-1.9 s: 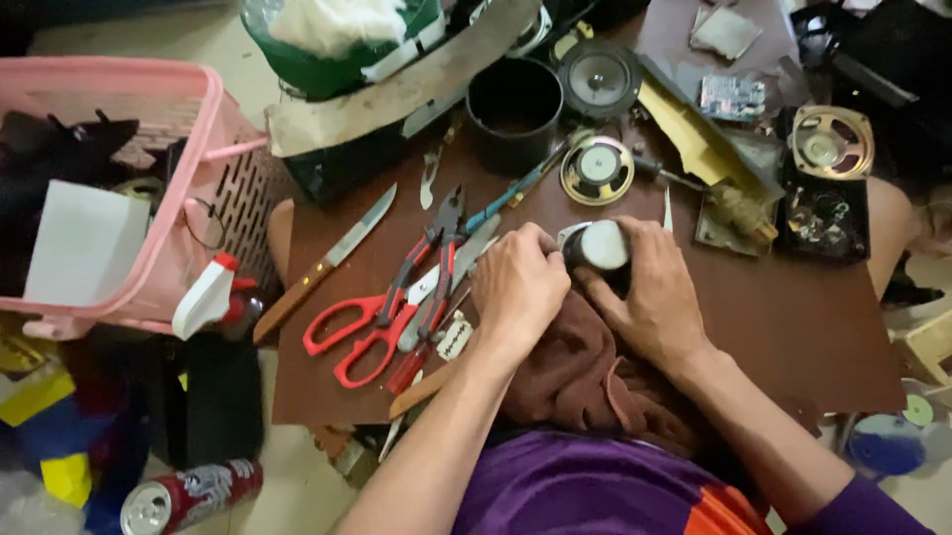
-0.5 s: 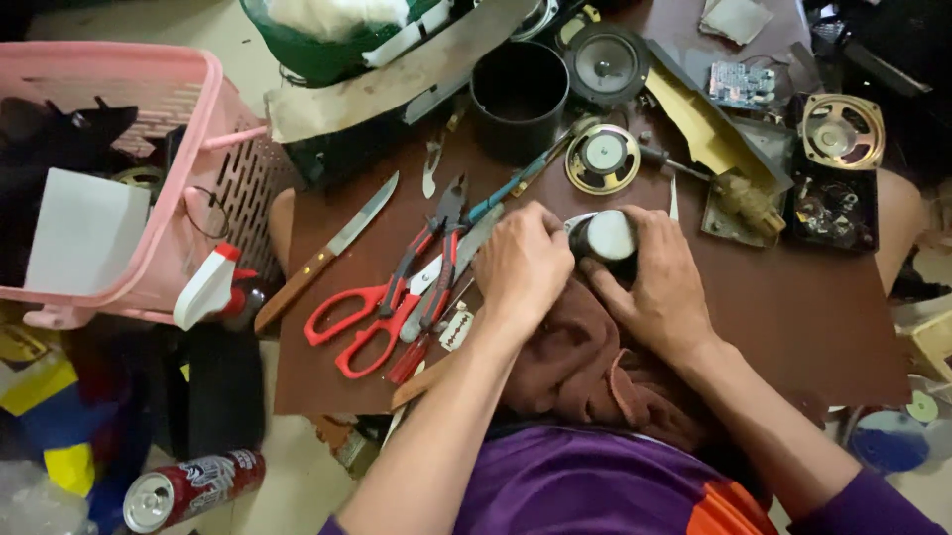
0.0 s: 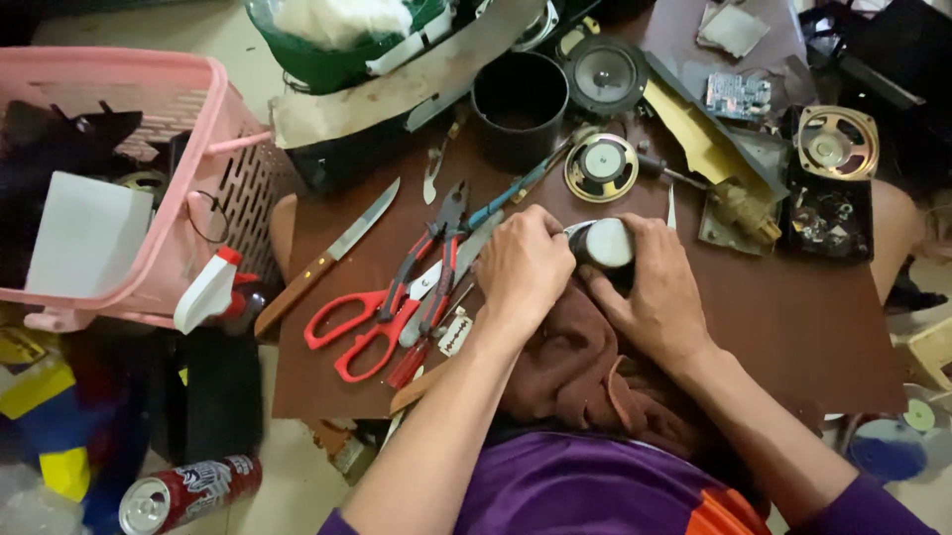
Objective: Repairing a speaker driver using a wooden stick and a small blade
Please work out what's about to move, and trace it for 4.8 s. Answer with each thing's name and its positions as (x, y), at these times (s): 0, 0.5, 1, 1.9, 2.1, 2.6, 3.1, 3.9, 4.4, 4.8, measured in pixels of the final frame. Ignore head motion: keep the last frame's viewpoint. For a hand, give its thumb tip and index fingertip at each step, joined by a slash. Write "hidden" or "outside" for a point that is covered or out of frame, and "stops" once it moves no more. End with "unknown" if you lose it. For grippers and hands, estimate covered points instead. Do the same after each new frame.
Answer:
right hand: (585, 275)/(617, 219) (586, 276)/(617, 218) (585, 274)/(618, 218) (584, 275)/(617, 217) (588, 273)/(618, 215) (586, 273)/(618, 214) (584, 275)/(614, 215) (595, 278)/(610, 198) stops

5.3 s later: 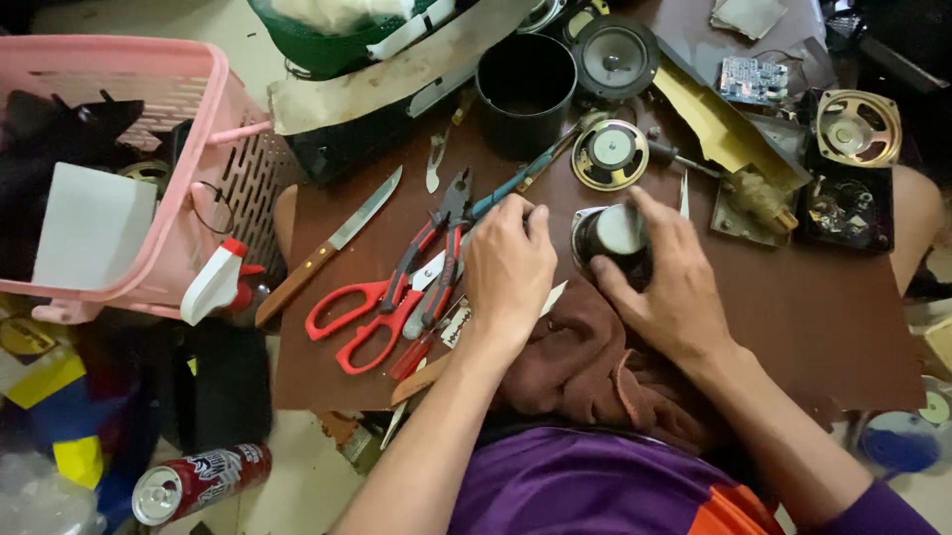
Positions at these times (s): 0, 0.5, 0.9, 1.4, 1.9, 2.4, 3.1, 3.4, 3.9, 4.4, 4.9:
slim metal tweezers: (684, 196) (677, 201) (657, 281) (571, 293) (524, 284) (554, 275) (564, 277) (559, 271) (565, 279) (561, 278) (552, 281)
left hand: (536, 214)/(536, 223) (534, 240)/(530, 234) (529, 253)/(510, 241) (558, 290)/(585, 252) (547, 254)/(550, 239) (572, 262)/(567, 258) stops
right hand: (598, 268)/(630, 188) (683, 228)/(697, 202) (673, 236)/(677, 212) (578, 260)/(578, 273) (616, 224)/(606, 245) (578, 267)/(620, 185) (580, 258)/(615, 189) stops

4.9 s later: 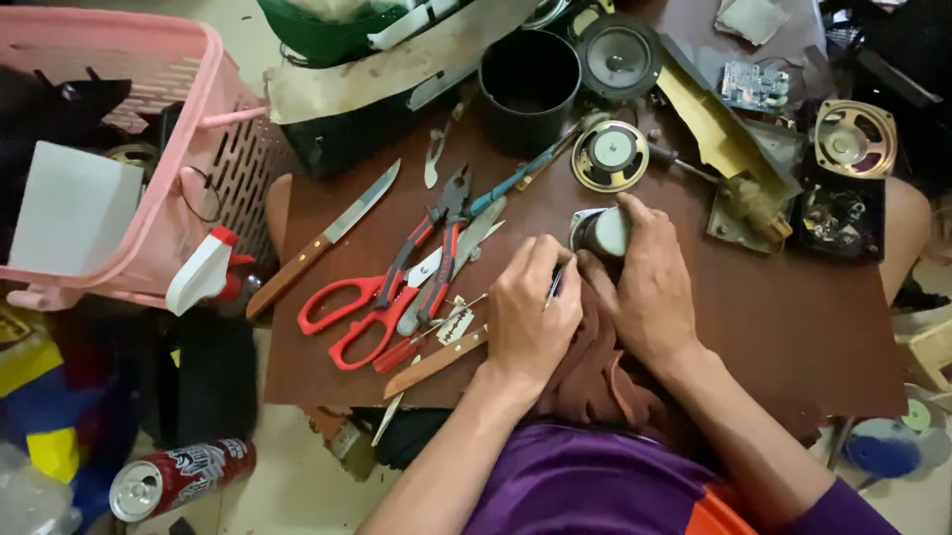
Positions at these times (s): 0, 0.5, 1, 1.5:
slim metal tweezers: (555, 284) (560, 273) (560, 269) (562, 264)

